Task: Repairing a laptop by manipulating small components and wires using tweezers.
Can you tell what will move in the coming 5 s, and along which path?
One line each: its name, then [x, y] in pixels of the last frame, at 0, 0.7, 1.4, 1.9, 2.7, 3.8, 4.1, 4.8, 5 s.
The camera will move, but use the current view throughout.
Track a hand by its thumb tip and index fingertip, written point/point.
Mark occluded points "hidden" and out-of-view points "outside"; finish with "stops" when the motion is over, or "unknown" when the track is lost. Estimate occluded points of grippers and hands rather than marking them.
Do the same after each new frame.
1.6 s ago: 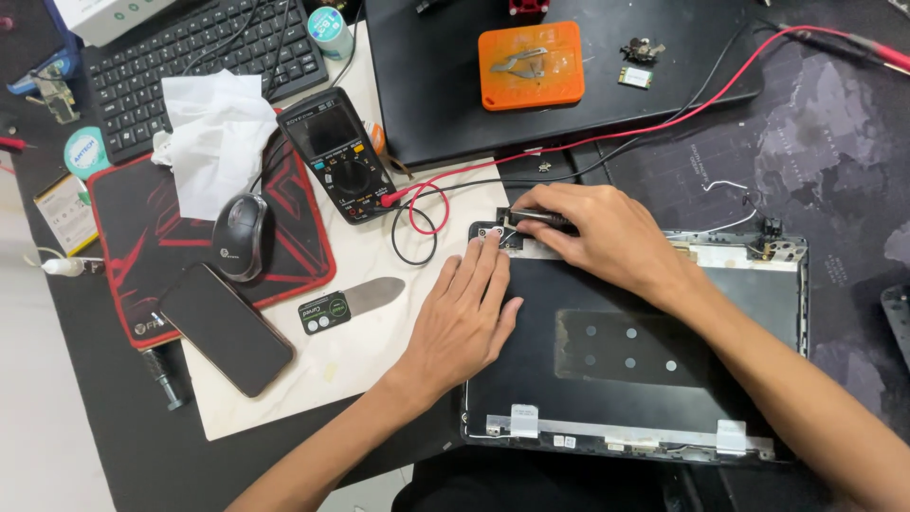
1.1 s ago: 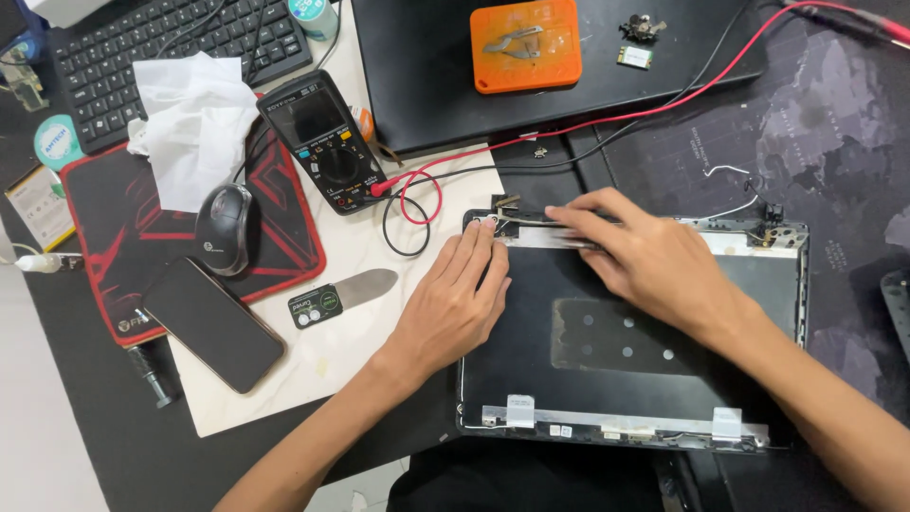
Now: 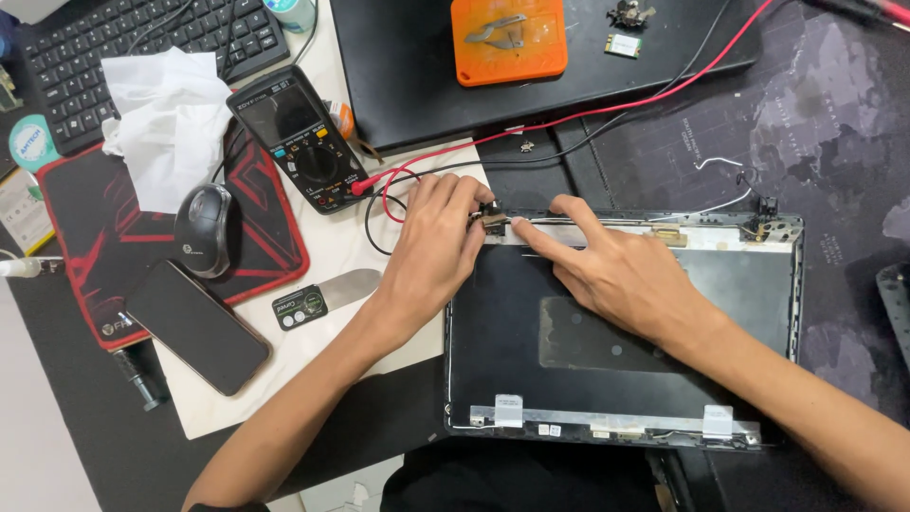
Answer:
metal tweezers: [547, 256] [530, 222] [535, 183] [529, 219] [515, 265] [514, 235] [512, 204] [523, 192] [528, 190]
left hand: [480, 225]/[483, 200] [479, 214]/[471, 200] [486, 214]/[480, 191] [491, 211]/[481, 192] [475, 280]/[474, 237] [475, 267]/[477, 208] stops
right hand: [558, 267]/[516, 224] [525, 243]/[512, 199] [520, 195]/[521, 171] [530, 227]/[524, 196] [530, 276]/[502, 214] [515, 245]/[509, 201] [511, 212]/[501, 166] [520, 198]/[522, 180] [527, 195]/[527, 176]

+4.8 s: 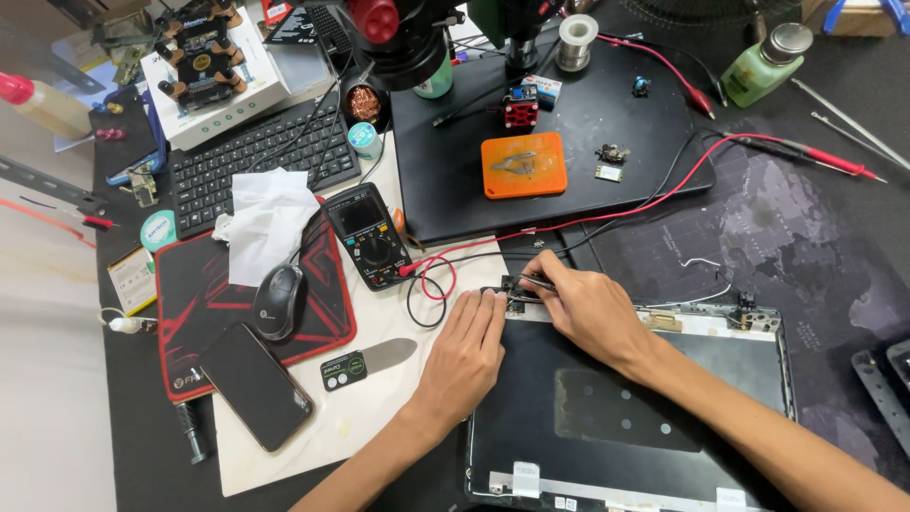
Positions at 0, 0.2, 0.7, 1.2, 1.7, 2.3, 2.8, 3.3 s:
metal tweezers: [537, 283] [542, 281] [559, 284] [550, 336] [552, 329] [604, 301] [618, 299] [717, 354]
black laptop screen back cover: [630, 404] [631, 404] [633, 409] [632, 406] [630, 396] [620, 396] [621, 403] [630, 433]
left hand: [494, 341]/[497, 294] [494, 343]/[499, 294] [495, 340]/[500, 295] [498, 343]/[500, 293] [498, 344]/[501, 293] [504, 338]/[498, 294] [528, 343]/[506, 295] [593, 325]/[590, 274]
right hand: [535, 288]/[536, 273] [540, 285]/[540, 270] [568, 297]/[549, 269] [576, 340]/[542, 297] [568, 337]/[539, 295] [599, 331]/[599, 284] [603, 336]/[614, 282] [689, 370]/[716, 334]

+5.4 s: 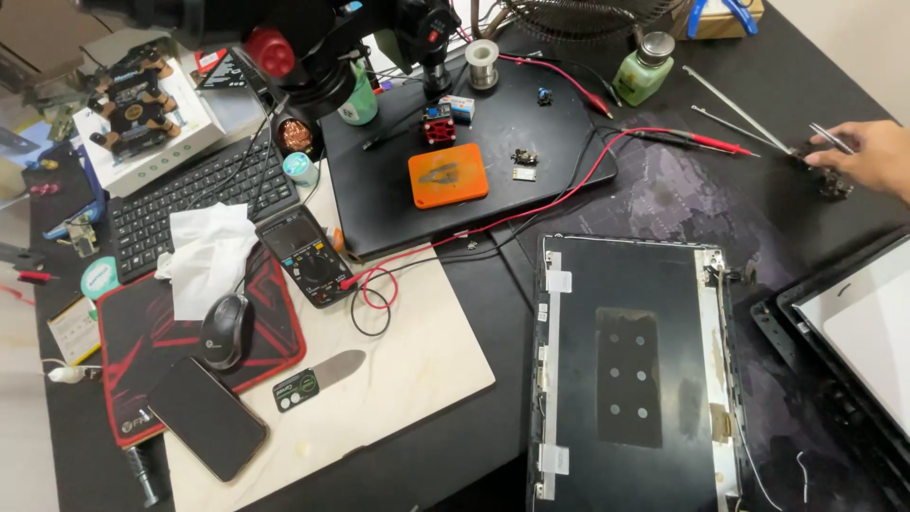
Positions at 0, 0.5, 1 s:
metal tweezers: [832, 139] [872, 128] hidden
long metal laptop hinge bracket: [744, 115] [766, 132] [803, 119]
right hand: [808, 162]/[822, 145] [832, 160]/[852, 149] [871, 161]/[866, 155]

